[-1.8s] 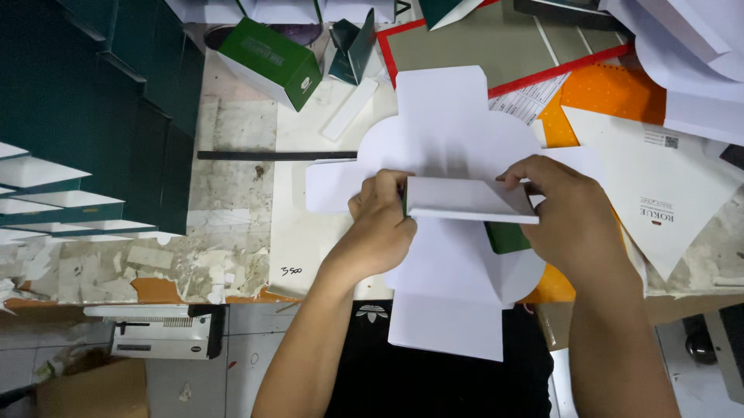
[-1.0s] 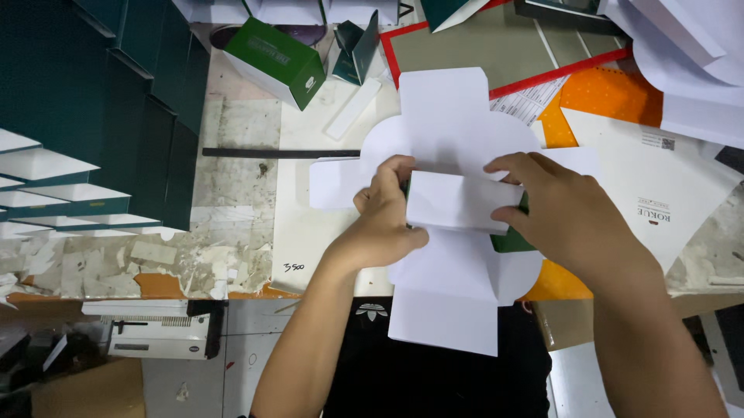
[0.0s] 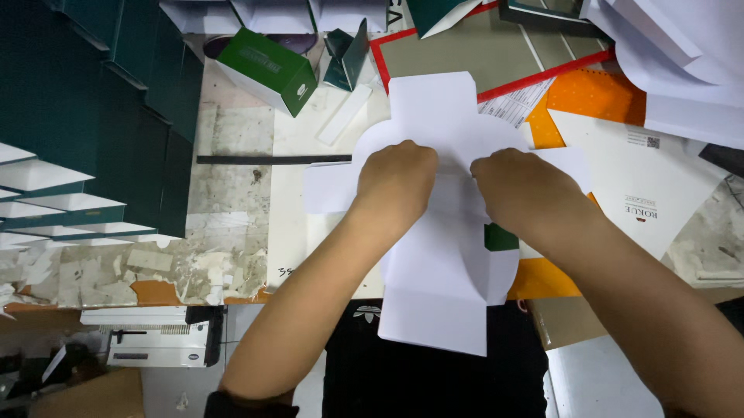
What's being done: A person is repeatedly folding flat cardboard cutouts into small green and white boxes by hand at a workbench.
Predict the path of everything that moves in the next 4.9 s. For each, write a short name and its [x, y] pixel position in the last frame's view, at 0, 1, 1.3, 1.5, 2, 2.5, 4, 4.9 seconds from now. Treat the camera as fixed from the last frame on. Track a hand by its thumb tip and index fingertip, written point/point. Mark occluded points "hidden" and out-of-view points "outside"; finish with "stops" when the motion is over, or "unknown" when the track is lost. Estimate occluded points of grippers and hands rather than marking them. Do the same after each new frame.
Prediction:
green and white cardboard box: [442, 232] [449, 228] [452, 229] [450, 229] [451, 229] [447, 231] [449, 202] [454, 228]
left hand: [403, 184]/[417, 181] [410, 180]/[420, 189] [423, 173]/[428, 186] [412, 172]/[419, 187] [433, 178]/[434, 181] [404, 179]/[417, 187] [395, 220]/[376, 181] [406, 223]/[411, 179]
right hand: [505, 201]/[495, 183] [498, 184]/[499, 191] [479, 185]/[481, 179] [487, 183]/[485, 177] [469, 186]/[473, 177] [497, 191]/[498, 187] [519, 231]/[519, 208] [485, 208]/[497, 217]

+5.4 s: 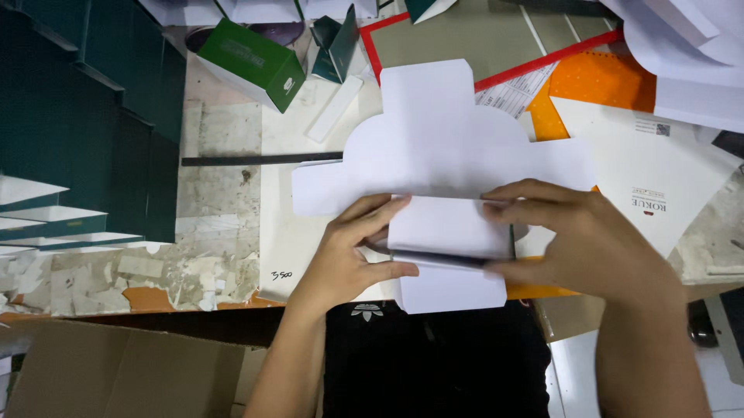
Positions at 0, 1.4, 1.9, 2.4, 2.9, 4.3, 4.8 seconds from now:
green and white cardboard box: [450, 236] [459, 217] [455, 187] [463, 206] [463, 233] [460, 211] [470, 231]
left hand: [415, 271]/[408, 201] [434, 213]/[466, 146] [443, 216]/[401, 145] [453, 221]/[433, 161] [440, 185]/[454, 190] [420, 225]/[403, 155] [424, 230]/[432, 162]
right hand: [493, 268]/[494, 221] [503, 178]/[481, 163] [484, 208]/[492, 183] [499, 185]/[498, 147] [491, 199]/[483, 158] [482, 198]/[497, 149] [501, 180]/[472, 166]

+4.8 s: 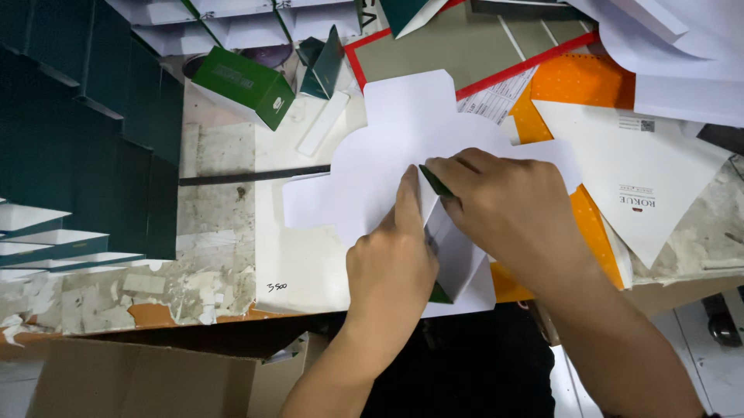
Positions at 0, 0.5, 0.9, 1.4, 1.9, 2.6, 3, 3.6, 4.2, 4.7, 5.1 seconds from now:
green and white cardboard box: [448, 236] [360, 169] [456, 203] [431, 193] [429, 234] [426, 252] [428, 250] [439, 214] [445, 239] [438, 241] [426, 239]
left hand: [405, 237]/[407, 171] [338, 181]/[281, 158] [464, 243]/[384, 145] [390, 190]/[377, 119] [393, 196]/[421, 146] [406, 189]/[464, 111] [401, 195]/[456, 110] [394, 206]/[386, 153] [400, 229]/[409, 158] [408, 222]/[404, 178] [384, 233]/[395, 234]
right hand: [474, 184]/[444, 173] [436, 235]/[505, 144] [511, 212]/[486, 140] [462, 176]/[465, 127] [454, 202]/[448, 159] [455, 215]/[449, 175] [458, 220]/[449, 169] [460, 201]/[464, 162] [469, 193]/[436, 169] [429, 182]/[441, 175] [437, 219]/[434, 184]

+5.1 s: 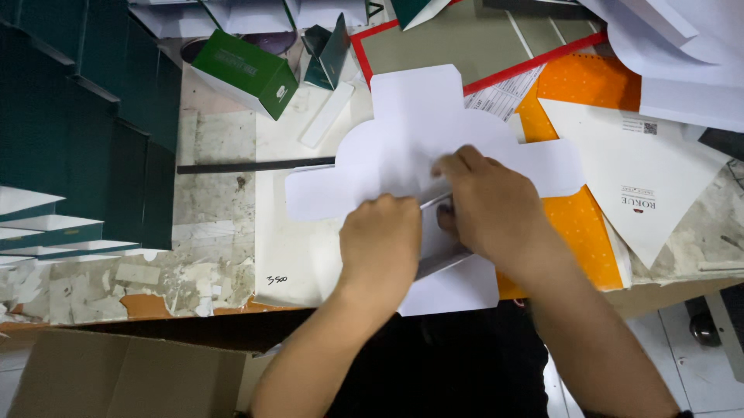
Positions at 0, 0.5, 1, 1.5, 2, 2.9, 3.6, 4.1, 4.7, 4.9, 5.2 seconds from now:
green and white cardboard box: [432, 235] [435, 234] [437, 234] [440, 254] [429, 217] [443, 206] [426, 249] [413, 255] [434, 225] [291, 272] [266, 336]
left hand: [390, 227]/[400, 228] [374, 207]/[387, 211] [386, 214]/[401, 210] [459, 252]/[448, 173] [421, 222]/[416, 182] [382, 247]/[360, 195] [389, 213]/[422, 178] [363, 231]/[401, 202] [409, 239]/[380, 179] [272, 289]/[264, 307] unknown
right hand: [444, 214]/[442, 179] [475, 202]/[470, 194] [472, 187]/[473, 204] [475, 190]/[462, 212] [437, 234]/[420, 210] [497, 195]/[496, 138] [454, 227]/[434, 226] [435, 272]/[414, 273] [448, 242]/[470, 168] [427, 340]/[427, 237] [467, 315]/[446, 258]

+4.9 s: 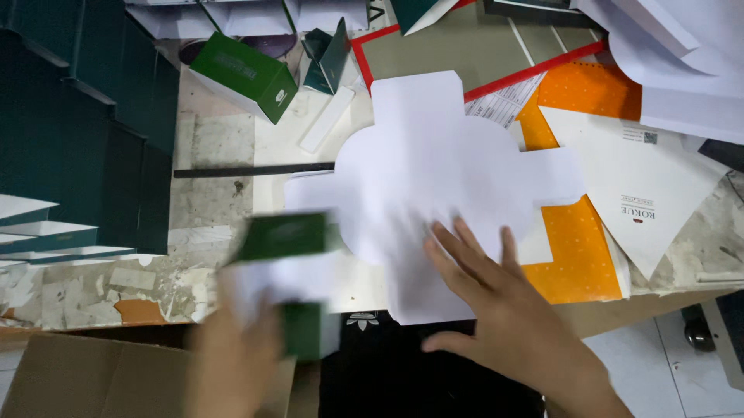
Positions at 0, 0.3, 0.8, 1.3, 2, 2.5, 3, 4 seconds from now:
green and white cardboard box: [287, 282] [265, 337] [236, 405] stops
white and green cardboard cutout: [432, 189] [432, 189] [429, 193] [425, 201] [429, 191] [427, 189] [425, 180] [422, 168]
right hand: [424, 348]/[426, 245] [464, 322]/[444, 265] [473, 329]/[452, 267] [462, 304]/[464, 274] [465, 248]/[481, 193] [451, 255]/[457, 216] [472, 232]/[465, 217] [438, 199]/[436, 179]

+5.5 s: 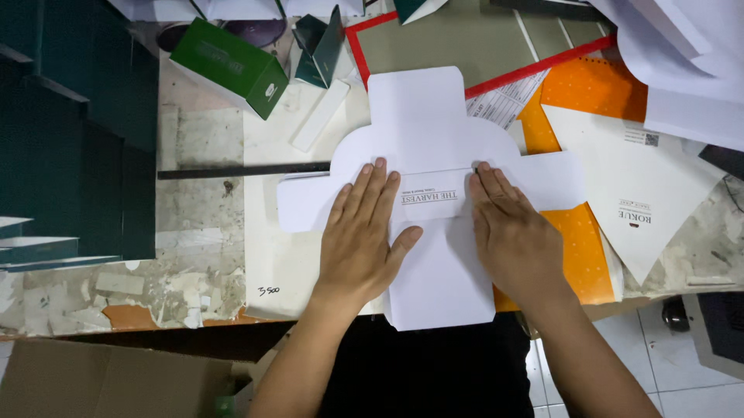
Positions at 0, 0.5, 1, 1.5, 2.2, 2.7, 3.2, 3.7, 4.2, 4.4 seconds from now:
white and green cardboard cutout: [427, 186] [425, 187] [430, 195] [433, 194] [437, 199] [438, 200] [437, 180] stops
left hand: [419, 228]/[392, 176] [245, 245]/[195, 207] [420, 281]/[421, 283] [417, 295]/[424, 305] [426, 273]/[440, 263] [426, 252]/[438, 245] [420, 224]/[433, 182] [414, 216]/[417, 177] [487, 277]/[451, 197] [442, 255]/[407, 194]
right hand: [477, 206]/[470, 175] [497, 207]/[484, 218] [502, 280]/[481, 273] [487, 285]/[468, 281] [458, 281]/[458, 252] [464, 283]/[460, 247] [465, 219]/[465, 171] [440, 227]/[432, 191] [465, 225]/[462, 184] [468, 224]/[462, 187]

